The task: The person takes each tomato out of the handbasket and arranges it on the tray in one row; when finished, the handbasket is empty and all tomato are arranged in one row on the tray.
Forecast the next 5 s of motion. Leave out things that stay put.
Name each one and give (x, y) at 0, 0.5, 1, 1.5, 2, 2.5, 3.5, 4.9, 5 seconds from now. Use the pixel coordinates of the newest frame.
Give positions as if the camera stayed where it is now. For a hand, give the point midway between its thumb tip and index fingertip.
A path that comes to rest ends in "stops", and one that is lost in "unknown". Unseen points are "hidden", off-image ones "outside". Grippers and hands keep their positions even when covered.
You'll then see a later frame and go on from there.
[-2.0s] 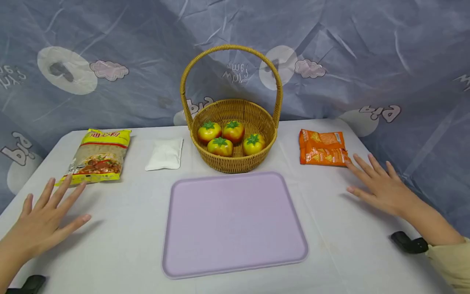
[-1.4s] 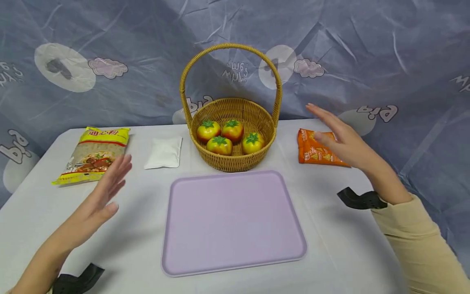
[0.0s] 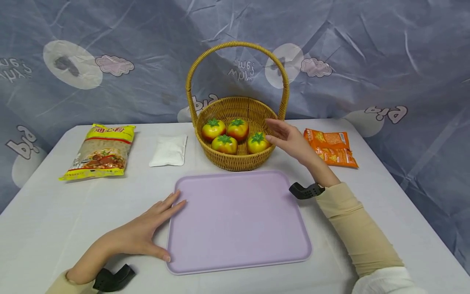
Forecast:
yellow-red tomato: (258, 143) (258, 143) (253, 143) (254, 134) (219, 146) (188, 184) (184, 188) stops
right hand: (271, 128) (265, 136) (258, 140) (258, 133) (222, 146) (190, 184) (189, 174) (256, 125) (253, 128)

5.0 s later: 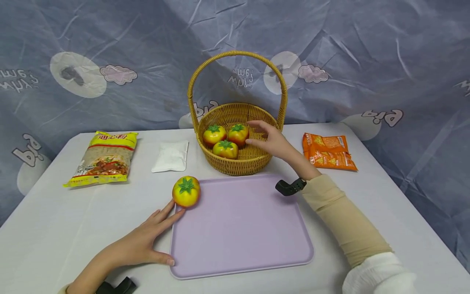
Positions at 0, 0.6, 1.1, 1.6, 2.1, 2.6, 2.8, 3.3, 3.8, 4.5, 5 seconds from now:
yellow-red tomato: (225, 150) (225, 150) (224, 150) (226, 139) (233, 155) (216, 188) (215, 187) (215, 189) stops
right hand: (253, 132) (238, 147) (228, 149) (230, 139) (237, 157) (218, 189) (218, 188) (218, 188) (220, 154) (252, 111) (245, 122)

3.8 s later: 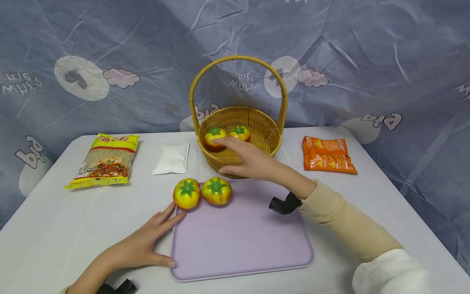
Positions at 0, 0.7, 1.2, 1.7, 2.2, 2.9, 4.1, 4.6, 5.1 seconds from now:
yellow-red tomato: (239, 136) (239, 136) (239, 136) (237, 137) (238, 133) (256, 140) (246, 188) stops
right hand: (221, 156) (253, 114) (245, 124) (240, 135) (239, 130) (258, 136) (250, 189) (250, 188) (259, 174)

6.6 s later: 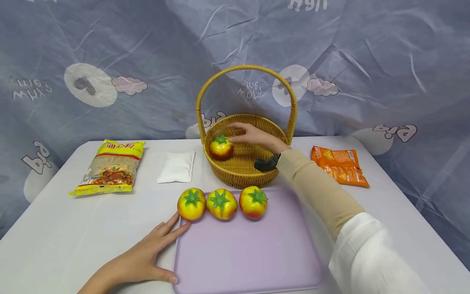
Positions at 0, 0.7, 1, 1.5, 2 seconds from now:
yellow-red tomato: (221, 148) (222, 147) (228, 133) (284, 180) (284, 196)
right hand: (232, 133) (224, 146) (231, 132) (289, 179) (288, 194)

